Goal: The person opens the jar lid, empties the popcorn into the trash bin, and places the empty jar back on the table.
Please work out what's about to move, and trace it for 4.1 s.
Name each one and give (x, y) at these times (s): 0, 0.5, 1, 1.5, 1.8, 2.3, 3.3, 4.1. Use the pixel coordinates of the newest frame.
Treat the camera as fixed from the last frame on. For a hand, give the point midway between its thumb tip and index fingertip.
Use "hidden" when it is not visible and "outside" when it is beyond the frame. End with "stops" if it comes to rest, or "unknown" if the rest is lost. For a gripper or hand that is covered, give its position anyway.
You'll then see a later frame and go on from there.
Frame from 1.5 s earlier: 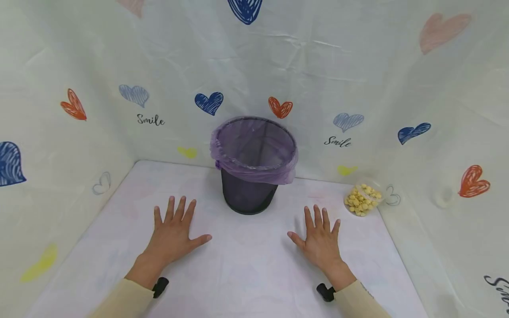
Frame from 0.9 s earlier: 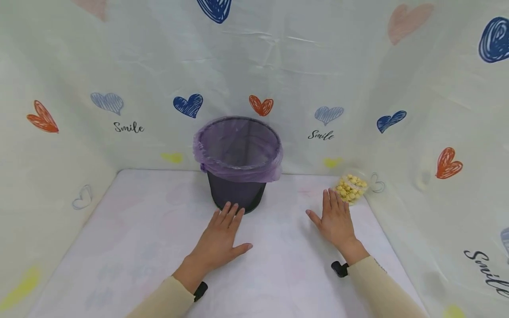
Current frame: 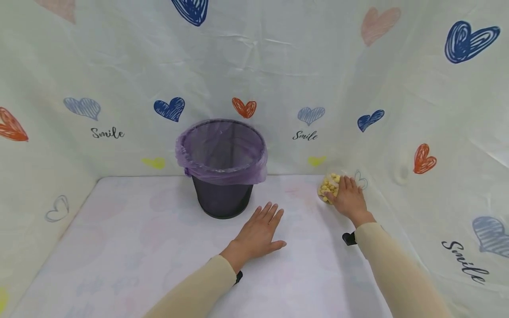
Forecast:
clear plastic jar: (332, 188) (308, 198) (288, 210) (265, 221) (246, 227) (221, 235) (213, 237) (226, 236)
clear plastic lid: (336, 180) (311, 190) (291, 199) (266, 209) (246, 213) (220, 221) (217, 225) (237, 231)
yellow popcorn: (329, 189) (307, 199) (288, 211) (265, 221) (246, 227) (221, 235) (213, 237) (228, 236)
right hand: (334, 186) (312, 198) (289, 214) (267, 227) (249, 232) (222, 242) (221, 245) (241, 239)

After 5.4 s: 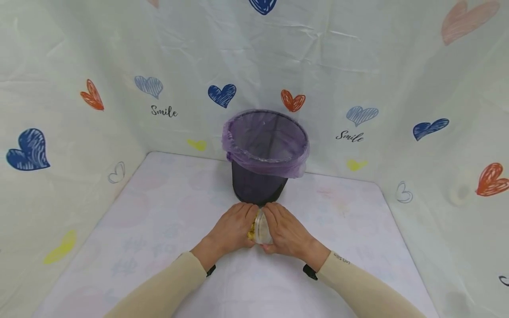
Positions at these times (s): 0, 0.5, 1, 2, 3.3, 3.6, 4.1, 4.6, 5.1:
clear plastic lid: (263, 226) (265, 227) (259, 227) (262, 226) (261, 223) (261, 223) (262, 222) (261, 221) (267, 216)
right hand: (260, 229) (260, 228) (256, 230) (256, 227) (255, 222) (255, 226) (256, 222) (256, 223) (261, 216)

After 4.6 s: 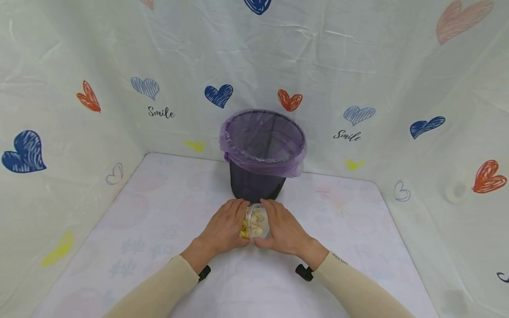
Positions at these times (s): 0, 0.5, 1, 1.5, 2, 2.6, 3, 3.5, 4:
clear plastic jar: (244, 224) (248, 222) (240, 218) (237, 216) (237, 216) (229, 211) (218, 196) (212, 179) (206, 164)
clear plastic lid: (258, 221) (264, 215) (291, 215) (315, 217) (317, 218) (320, 221) stops
yellow popcorn: (245, 226) (249, 223) (241, 219) (237, 218) (237, 218) (230, 213) (218, 198) (213, 181) (208, 167)
left hand: (246, 225) (244, 221) (234, 219) (230, 218) (230, 218) (222, 213) (209, 198) (204, 181) (199, 168)
right hand: (254, 223) (259, 216) (287, 215) (315, 218) (317, 220) (319, 207) (319, 167) (293, 143) (288, 150)

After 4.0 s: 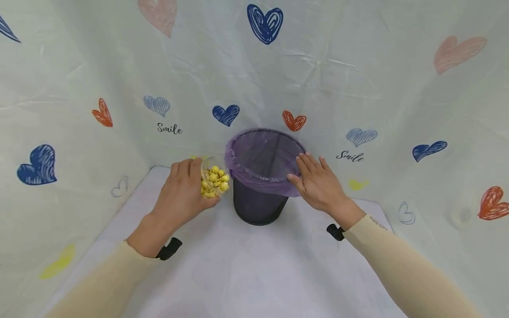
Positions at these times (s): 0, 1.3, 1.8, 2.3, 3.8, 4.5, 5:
clear plastic jar: (212, 179) (227, 141) (228, 139) (228, 137) (233, 134) (235, 132) (237, 131)
yellow popcorn: (213, 182) (239, 146) (238, 148) (237, 146) (243, 149) (221, 132) (222, 132)
left hand: (204, 182) (233, 139) (235, 140) (237, 139) (245, 132) (252, 137) (251, 142)

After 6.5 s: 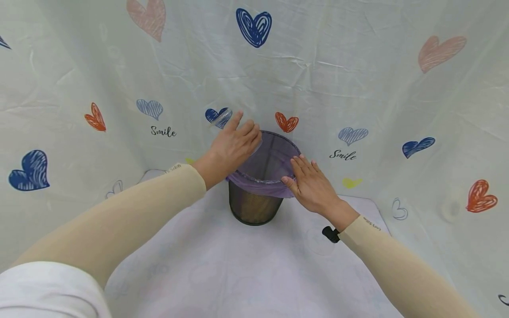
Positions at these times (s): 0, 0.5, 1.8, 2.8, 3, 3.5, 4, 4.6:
clear plastic jar: (233, 133) (231, 133) (216, 145) (222, 138) (223, 143) (205, 154) (201, 193) (205, 208)
left hand: (249, 141) (245, 141) (222, 140) (238, 140) (230, 136) (199, 154) (192, 194) (196, 207)

